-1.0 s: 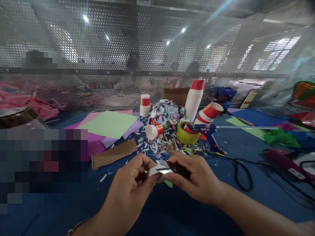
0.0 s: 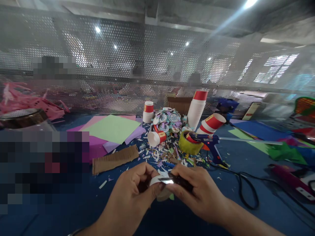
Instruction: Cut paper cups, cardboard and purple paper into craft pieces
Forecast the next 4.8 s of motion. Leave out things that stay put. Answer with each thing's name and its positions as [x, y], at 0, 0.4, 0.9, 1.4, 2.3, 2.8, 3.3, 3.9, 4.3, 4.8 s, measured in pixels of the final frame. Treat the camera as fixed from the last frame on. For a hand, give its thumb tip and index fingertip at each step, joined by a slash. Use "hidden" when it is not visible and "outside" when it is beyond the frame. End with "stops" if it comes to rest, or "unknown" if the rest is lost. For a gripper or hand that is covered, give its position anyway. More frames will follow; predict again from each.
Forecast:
white paper cup base with slit rim: [160, 186] [160, 186] [160, 188] [160, 189] [158, 188] [158, 186] [151, 174] [152, 176] [151, 176] [155, 180]
small dark metal snips: [176, 180] [176, 180] [176, 181] [176, 182] [176, 179] [175, 172] [176, 171] [176, 173] [176, 174] [174, 177]
left hand: [165, 180]/[158, 186] [165, 182]/[159, 188] [168, 182]/[158, 188] [168, 183]/[160, 186] [168, 181]/[159, 185] [167, 178]/[159, 185] [161, 169]/[152, 175] [161, 171]/[153, 177] [162, 172]/[156, 176] [167, 181]/[161, 188]
right hand: [167, 186]/[177, 189] [167, 185]/[176, 189] [167, 186]/[179, 191] [166, 185]/[179, 191] [165, 182]/[176, 191] [168, 172]/[177, 183] [168, 173]/[176, 179] [167, 175]/[175, 180] [166, 176]/[175, 181] [163, 182]/[170, 182]

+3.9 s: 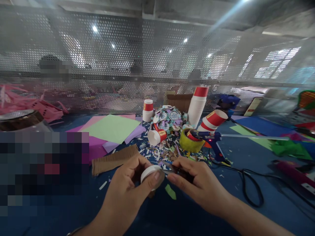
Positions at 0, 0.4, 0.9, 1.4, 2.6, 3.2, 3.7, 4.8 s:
white paper cup base with slit rim: [152, 176] [151, 177] [155, 180] [154, 181] [151, 174] [157, 180] [160, 183] [157, 181]
small dark metal snips: [177, 172] [177, 173] [175, 177] [176, 177] [174, 173] [176, 176] [177, 175] [174, 162]
left hand: [161, 171]/[153, 178] [162, 172]/[156, 176] [167, 181]/[162, 188] [166, 179]/[162, 188] [162, 168]/[157, 174] [166, 175]/[158, 183] [168, 178]/[160, 188] [166, 172]/[163, 174]
right hand: [168, 175]/[176, 179] [167, 176]/[176, 181] [164, 182]/[171, 182] [162, 184]/[171, 185] [168, 176]/[170, 181] [168, 180]/[170, 178] [170, 182]/[175, 184] [171, 163]/[177, 175]

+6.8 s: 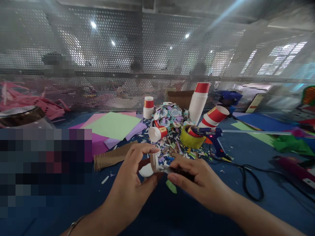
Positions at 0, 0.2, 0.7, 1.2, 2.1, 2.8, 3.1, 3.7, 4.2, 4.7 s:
white paper cup base with slit rim: [155, 162] [155, 162] [156, 162] [162, 168] [132, 139] [149, 154] [160, 160] [158, 160] [163, 167] [166, 172]
white paper cup base with tab: [146, 170] [146, 170] [146, 170] [146, 170] [149, 169] [164, 157] [164, 159] [161, 160] [167, 169] [171, 172]
small dark metal snips: [176, 172] [176, 172] [180, 171] [177, 154] [162, 173] [181, 147] [180, 166] [175, 169] [181, 164] [185, 160]
left hand: [159, 171]/[159, 152] [160, 171]/[160, 152] [162, 171]/[161, 152] [169, 174]/[164, 157] [142, 142]/[132, 132] [151, 151]/[152, 140] [159, 157]/[161, 148] [167, 170]/[162, 146] [172, 179]/[170, 154] [175, 183]/[172, 156]
right hand: [168, 174]/[174, 182] [169, 174]/[175, 183] [170, 172]/[177, 183] [174, 154]/[177, 161] [157, 176]/[154, 175] [172, 155]/[174, 156] [168, 167]/[170, 168] [170, 173]/[166, 170] [170, 165]/[169, 164] [174, 159]/[173, 156]

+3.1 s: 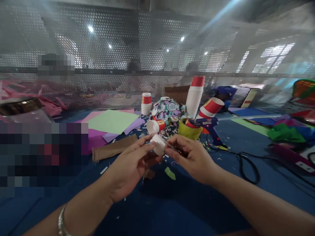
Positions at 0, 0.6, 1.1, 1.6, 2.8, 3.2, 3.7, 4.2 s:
white paper cup base with slit rim: [157, 146] [155, 143] [160, 150] [162, 153] [154, 144] [155, 148] [156, 152] [152, 147]
white paper cup base with tab: [160, 142] [158, 143] [163, 149] [167, 151] [171, 144] [171, 145] [170, 146] [168, 148]
small dark metal snips: [176, 149] [172, 153] [178, 147] [182, 143] [187, 138] [186, 138] [184, 140] [184, 142]
left hand: [155, 142]/[158, 134] [163, 151]/[158, 132] [168, 159]/[166, 138] [171, 162]/[169, 139] [155, 139]/[156, 131] [156, 141]/[162, 140] [163, 146]/[162, 152] [153, 139]/[155, 132]
right hand: [165, 151]/[167, 152] [167, 157]/[163, 155] [167, 148]/[166, 149] [170, 143]/[170, 142] [175, 139]/[178, 140] [176, 139]/[179, 143] [176, 141]/[179, 143] [175, 143]/[177, 144]

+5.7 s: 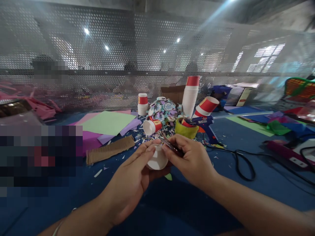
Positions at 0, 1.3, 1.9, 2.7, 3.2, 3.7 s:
white paper cup base with slit rim: [157, 159] [159, 165] [160, 166] [156, 161] [160, 160] [154, 156]
white paper cup base with tab: [158, 157] [160, 162] [160, 163] [158, 160] [161, 159] [158, 155]
left hand: [155, 146]/[161, 141] [157, 147]/[172, 152] [162, 151]/[165, 145] [165, 160]/[165, 147] [156, 149]/[166, 147] [164, 164]/[159, 144]
right hand: [164, 150]/[166, 152] [164, 150]/[168, 155] [166, 154]/[166, 156] [160, 151]/[165, 155] [164, 149]/[165, 151] [161, 151]/[162, 147]

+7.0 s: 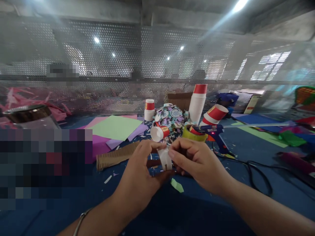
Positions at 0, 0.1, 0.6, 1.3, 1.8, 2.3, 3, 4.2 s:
white paper cup base with slit rim: [164, 159] [165, 159] [167, 159] [163, 153] [160, 152] [156, 158] [151, 146] [145, 152]
white paper cup base with tab: [168, 158] [169, 158] [170, 158] [167, 153] [162, 155] [157, 151] [151, 147] hidden
small dark metal snips: [183, 173] [183, 173] [183, 173] [183, 173] [183, 173] [180, 166] [177, 159] [166, 144]
left hand: [172, 170]/[166, 150] [174, 170]/[166, 150] [178, 170]/[169, 149] [173, 166]/[165, 140] [165, 154]/[163, 135] [164, 156]/[158, 153] [156, 143]/[153, 141] [157, 147]/[149, 153]
right hand: [168, 152]/[172, 160] [168, 151]/[172, 159] [169, 152]/[175, 161] [172, 148]/[172, 150] [170, 149]/[170, 147] [162, 158]/[163, 155] [177, 163]/[178, 165] [171, 138]/[172, 150]

